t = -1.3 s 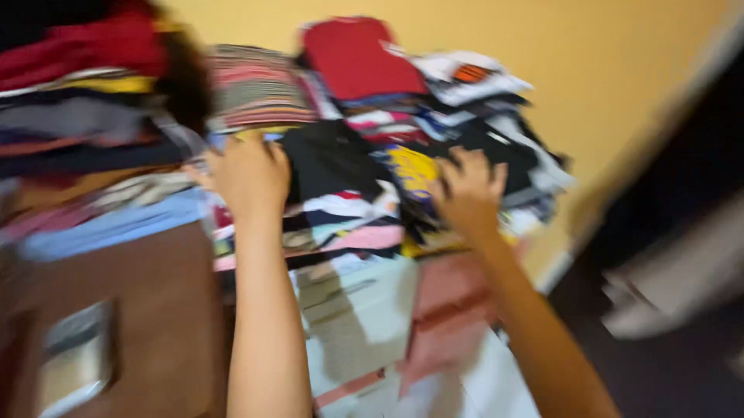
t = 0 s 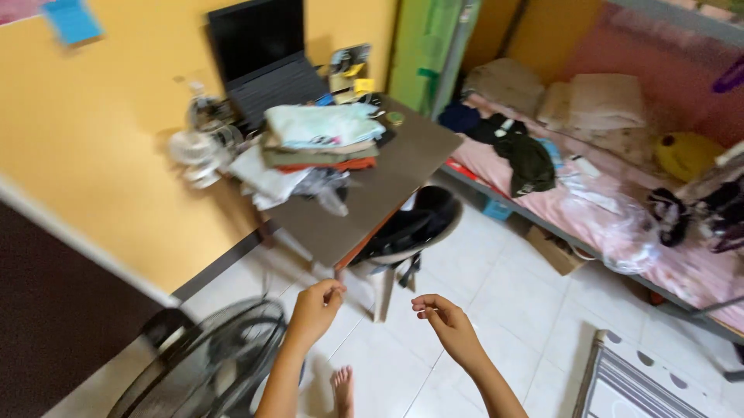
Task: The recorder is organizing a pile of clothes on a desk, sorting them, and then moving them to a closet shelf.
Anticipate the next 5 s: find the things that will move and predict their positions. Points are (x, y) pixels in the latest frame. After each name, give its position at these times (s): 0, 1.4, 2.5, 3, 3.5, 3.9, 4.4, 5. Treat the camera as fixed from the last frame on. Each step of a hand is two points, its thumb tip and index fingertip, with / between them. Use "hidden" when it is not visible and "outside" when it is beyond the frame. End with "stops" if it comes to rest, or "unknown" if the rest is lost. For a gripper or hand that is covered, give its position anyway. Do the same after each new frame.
folded mint tie-dye shirt with beige garment: (323, 125) (326, 104) (412, 116) (401, 100) (327, 78) (312, 100) (309, 100) (325, 102)
folded olive shorts with orange garment: (323, 157) (323, 157) (323, 157) (323, 157) (323, 157) (323, 157) (321, 151) (380, 145)
left hand: (338, 293)/(342, 291) (293, 123)/(277, 131) (329, 148)/(325, 123) (326, 143)/(323, 128) (301, 103)/(293, 105) (275, 117)/(270, 119) (292, 136)/(288, 134) (328, 156)/(339, 156)
right hand: (426, 310)/(413, 305) (381, 161)/(374, 163) (433, 156)/(422, 161) (426, 141)/(413, 146) (341, 120)/(329, 124) (342, 153)/(334, 166) (340, 133)/(333, 139) (359, 128)/(352, 135)

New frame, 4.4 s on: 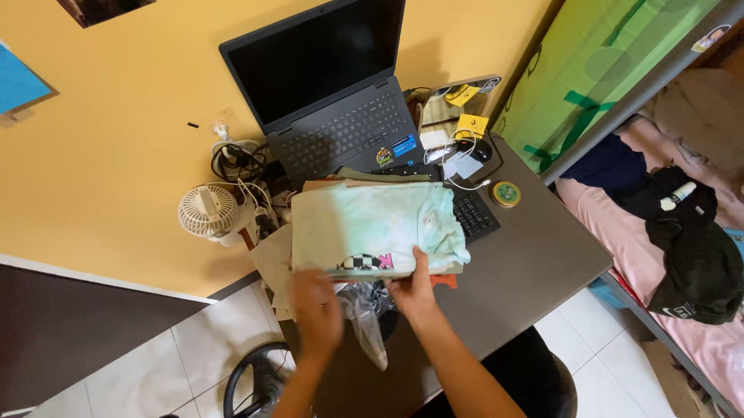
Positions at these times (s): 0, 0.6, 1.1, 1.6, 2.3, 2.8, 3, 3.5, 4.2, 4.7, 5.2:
folded mint tie-dye shirt with beige garment: (374, 229) (394, 270) (434, 375) outside outside outside hidden hidden hidden hidden hidden
folded olive shorts with orange garment: (378, 273) (474, 330) outside hidden hidden hidden hidden hidden hidden hidden hidden
left hand: (331, 282)/(326, 275) (387, 274)/(405, 275) (306, 326)/(362, 311) outside outside unknown
right hand: (416, 248)/(403, 247) (444, 292)/(431, 283) (514, 334)/(468, 314) outside outside outside outside unknown

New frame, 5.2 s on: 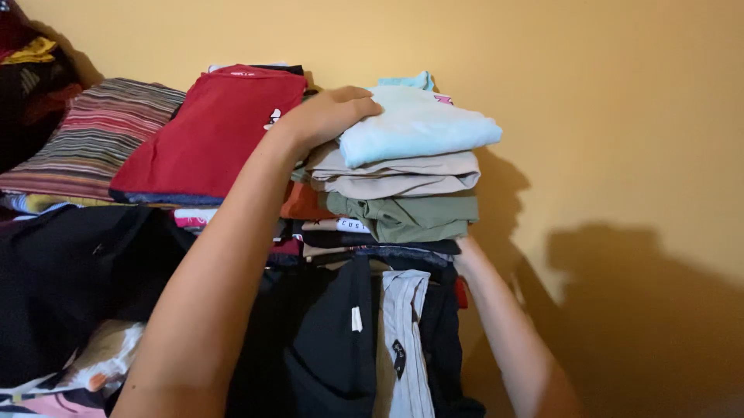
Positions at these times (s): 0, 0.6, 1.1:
folded mint tie-dye shirt with beige garment: (413, 134) (413, 100) (397, 134)
left hand: (378, 108)/(371, 96) (361, 139)/(379, 83) (356, 177)/(391, 125)
right hand: (457, 222)/(450, 213) (426, 230)/(453, 182) (431, 253)/(468, 218)

